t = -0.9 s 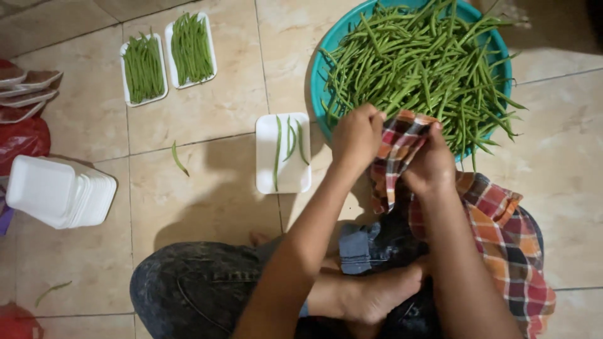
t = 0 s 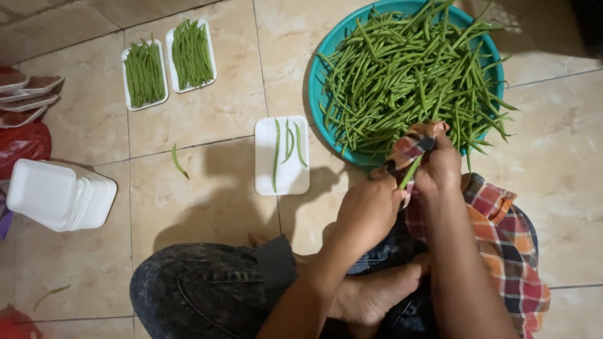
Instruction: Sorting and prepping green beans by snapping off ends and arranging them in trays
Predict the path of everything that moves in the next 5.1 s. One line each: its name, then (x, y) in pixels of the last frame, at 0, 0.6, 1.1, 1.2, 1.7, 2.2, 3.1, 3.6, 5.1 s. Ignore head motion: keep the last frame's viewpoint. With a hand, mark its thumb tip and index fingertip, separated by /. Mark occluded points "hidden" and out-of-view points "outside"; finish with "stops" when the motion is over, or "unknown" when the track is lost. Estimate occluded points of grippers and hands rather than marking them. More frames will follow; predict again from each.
orange and red plaid cloth: (481, 217) (485, 217) (478, 215) (479, 215) (493, 220) (484, 216) (468, 206) (468, 206) (478, 213)
long green bean: (410, 173) (398, 129) (394, 153) (394, 155) (422, 171) (389, 167) (319, 101) (280, 152) (279, 158)
left hand: (404, 192)/(393, 193) (368, 179)/(379, 196) (389, 164)/(387, 178) (386, 167)/(384, 183) (381, 198)/(380, 216) (380, 172)/(379, 186) (303, 75)/(312, 73) (282, 123)/(283, 129) (384, 110)/(378, 104)
right hand: (439, 123)/(432, 132) (445, 118)/(424, 117) (401, 129)/(392, 137) (409, 126)/(400, 135) (460, 120)/(448, 125) (417, 127)/(406, 137) (375, 153)/(377, 169) (385, 144)/(386, 163) (435, 122)/(419, 125)

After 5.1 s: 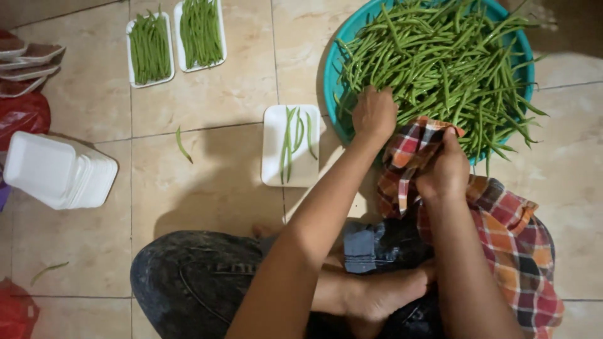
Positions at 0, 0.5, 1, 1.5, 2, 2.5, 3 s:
orange and red plaid cloth: (486, 218) (489, 222) (482, 220) (494, 223) (476, 224) (488, 230) (480, 230)
green bean: hidden hidden hidden (395, 162) (392, 156) (389, 149) hidden
left hand: (395, 104)/(389, 98) (424, 113)/(429, 106) (412, 165)/(410, 158) (381, 178)/(384, 172) (379, 170)/(382, 167) (375, 172)/(380, 169) (390, 156)/(383, 150)
right hand: (450, 121)/(432, 123) (455, 120)/(432, 122) (433, 125)/(423, 135) (454, 118)/(441, 126) (390, 149)/(385, 157) (439, 136)/(427, 151) (400, 138)/(396, 150)

